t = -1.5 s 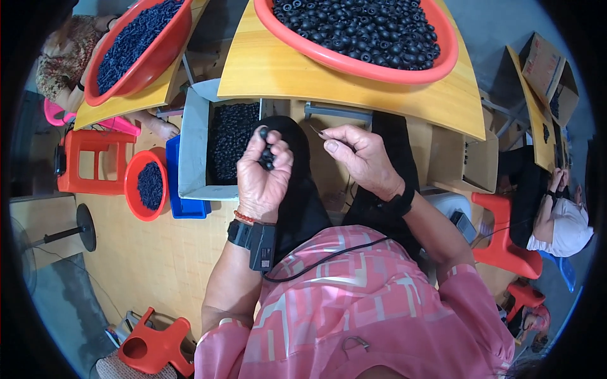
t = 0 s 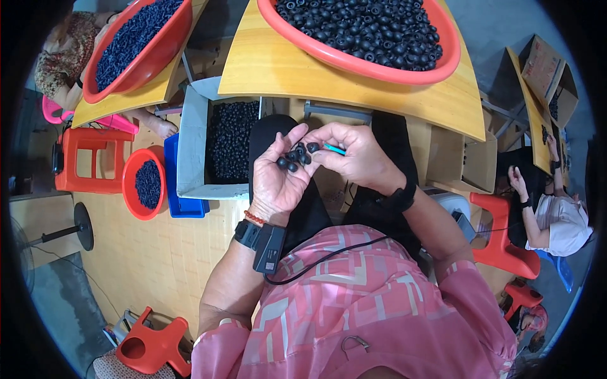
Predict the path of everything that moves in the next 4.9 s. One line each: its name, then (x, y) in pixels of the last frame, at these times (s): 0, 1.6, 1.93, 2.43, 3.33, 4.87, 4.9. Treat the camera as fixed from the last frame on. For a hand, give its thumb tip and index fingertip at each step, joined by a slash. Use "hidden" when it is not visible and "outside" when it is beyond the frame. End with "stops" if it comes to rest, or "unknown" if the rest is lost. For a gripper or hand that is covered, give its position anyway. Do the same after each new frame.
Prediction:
small knife with teal handle: (330, 147) (313, 152) (312, 153) (328, 130) (334, 133) (298, 165) (298, 165)
handful of black plastic beads: (294, 158) (298, 172) (297, 172) (304, 164) (292, 161) (273, 156) (275, 156)
left hand: (276, 132)/(303, 128) (301, 150)/(306, 143) (301, 152)/(304, 146) (300, 151)/(307, 151) (290, 148)/(293, 146) (255, 138)/(271, 134) (257, 138)/(272, 134)
right hand: (316, 155)/(309, 144) (329, 159)/(325, 149) (328, 162)/(324, 148) (336, 145)/(332, 136) (321, 137)/(319, 140) (300, 172)/(297, 152) (300, 172)/(298, 153)

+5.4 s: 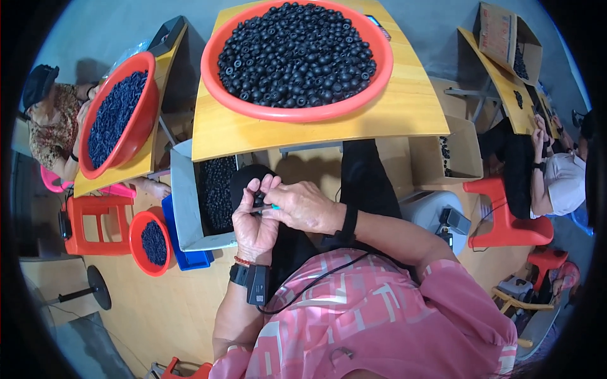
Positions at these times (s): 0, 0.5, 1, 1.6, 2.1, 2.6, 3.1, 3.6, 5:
small knife with teal handle: (267, 208) (293, 171) (291, 182) (297, 178) (294, 176) (275, 196) (274, 195) (285, 173) (287, 189)
handful of black plastic beads: (259, 200) (265, 208) (272, 206) (271, 208) (270, 211) (270, 212) (269, 212) (271, 213) (246, 201)
left hand: (243, 188)/(255, 181) (250, 187)/(265, 185) (263, 188)/(270, 188) (265, 191)/(271, 186) (264, 192)/(271, 190) (264, 195)/(268, 188) (264, 195)/(266, 190) (267, 194)/(271, 191) (225, 189)/(242, 173)
right hand: (271, 213)/(277, 204) (284, 183)/(283, 185) (280, 192)/(279, 184) (284, 187)/(281, 182) (285, 184)/(285, 182) (288, 201)/(286, 191) (288, 201)/(283, 190) (297, 181)/(293, 179) (279, 195)/(279, 188)

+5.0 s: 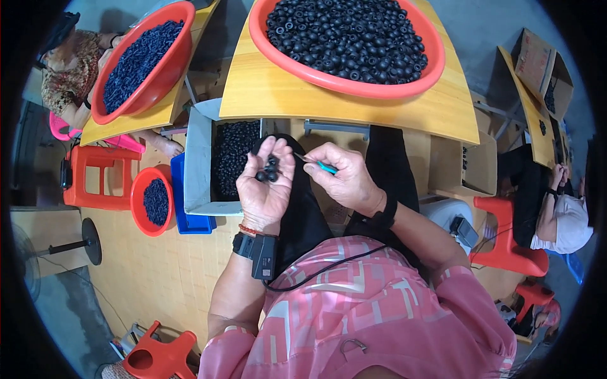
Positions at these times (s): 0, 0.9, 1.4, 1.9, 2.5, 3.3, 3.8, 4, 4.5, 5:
small knife with teal handle: (319, 164) (326, 152) (326, 158) (327, 151) (305, 169) (319, 142) (318, 163) (312, 171) (321, 166) (305, 171)
handful of black plastic beads: (268, 171) (301, 181) (301, 181) (299, 183) (295, 183) (296, 183) (296, 182) (295, 182) (254, 174) (280, 171)
left hand: (248, 154)/(269, 140) (299, 164)/(311, 153) (298, 164)/(304, 158) (297, 165)/(303, 163) (293, 167)/(298, 160) (293, 168)/(301, 162) (294, 165)/(296, 160) (293, 165)/(294, 158) (239, 158)/(248, 149) (265, 151)/(289, 139)
right hand: (309, 169)/(309, 161) (314, 163)/(308, 157) (316, 162)/(311, 156) (317, 159)/(314, 158) (320, 173)/(318, 165) (329, 152)/(326, 148) (310, 169)/(306, 157) (313, 174)/(310, 163) (315, 172)/(315, 165) (303, 178)/(305, 167)

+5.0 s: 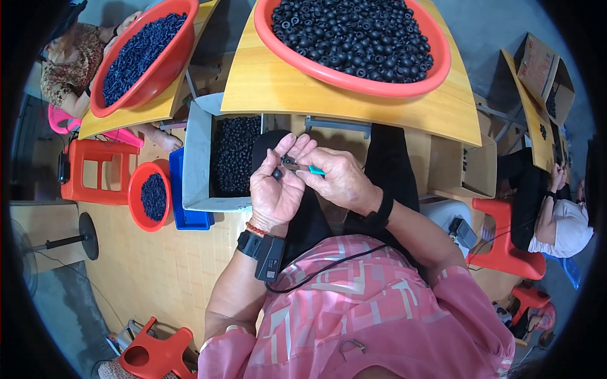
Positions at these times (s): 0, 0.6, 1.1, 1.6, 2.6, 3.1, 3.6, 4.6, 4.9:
small knife with teal handle: (307, 169) (313, 166) (323, 144) (325, 157) (310, 165) (308, 164) (324, 145) (322, 159) (305, 166)
handful of black plastic beads: (282, 168) (286, 168) (306, 162) (302, 167) (296, 179) (297, 178) (304, 166) (262, 167) (288, 171)
left hand: (267, 148)/(291, 136) (271, 149)/(293, 142) (293, 154)/(302, 148) (294, 158)/(300, 155) (296, 166)/(301, 156) (296, 166)/(301, 156) (298, 163)/(303, 157) (246, 151)/(259, 140) (268, 147)/(295, 136)
right hand: (305, 175)/(307, 165) (304, 172)/(303, 165) (317, 157)/(317, 162) (313, 164)/(310, 155) (324, 169)/(321, 162) (322, 172)/(319, 160) (333, 155)/(331, 145) (312, 164)/(311, 158) (307, 172)/(298, 156)

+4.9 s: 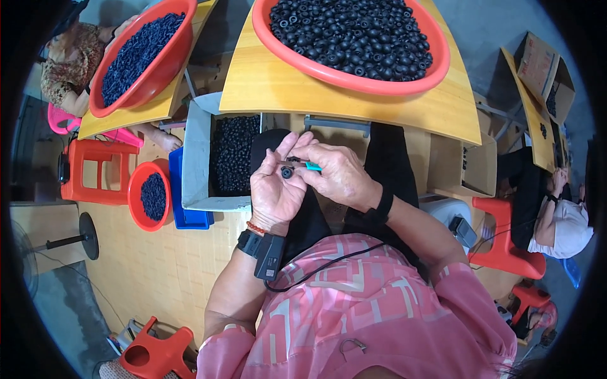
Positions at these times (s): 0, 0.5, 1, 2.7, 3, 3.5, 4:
small knife with teal handle: (304, 165) (316, 161) (324, 150) (321, 140) (321, 154) (328, 156) (322, 154)
handful of black plastic beads: (287, 171) (299, 176) (305, 169) (300, 166) (299, 165) (302, 158) (302, 168)
left hand: (267, 147)/(295, 135) (295, 159)/(301, 155) (298, 161)/(300, 159) (294, 160)/(299, 155) (292, 159)/(297, 155) (294, 162)/(291, 155) (295, 163)/(300, 155)
right hand: (307, 171)/(298, 156) (315, 164)/(310, 154) (315, 161)/(315, 157) (330, 152)/(327, 143) (313, 161)/(310, 151) (311, 165)/(315, 153) (310, 164)/(307, 153)

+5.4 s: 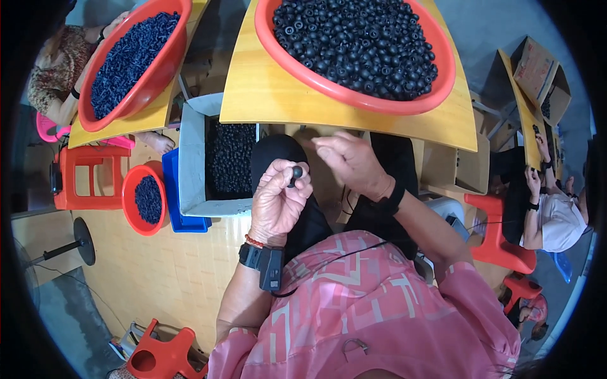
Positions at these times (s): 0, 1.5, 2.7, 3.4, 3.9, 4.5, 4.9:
small knife with teal handle: (315, 142) (299, 164) (305, 158) (300, 160) (292, 170) stops
handful of black plastic beads: (295, 175) (284, 166) (289, 161) (290, 164) stops
left hand: (286, 174)/(287, 167) (261, 156)/(286, 139) (278, 164)/(280, 157) (279, 166)/(284, 159) stops
right hand: (320, 161)/(315, 150) (294, 170)/(290, 158) (297, 168)/(293, 160) (311, 169)/(307, 157) stops

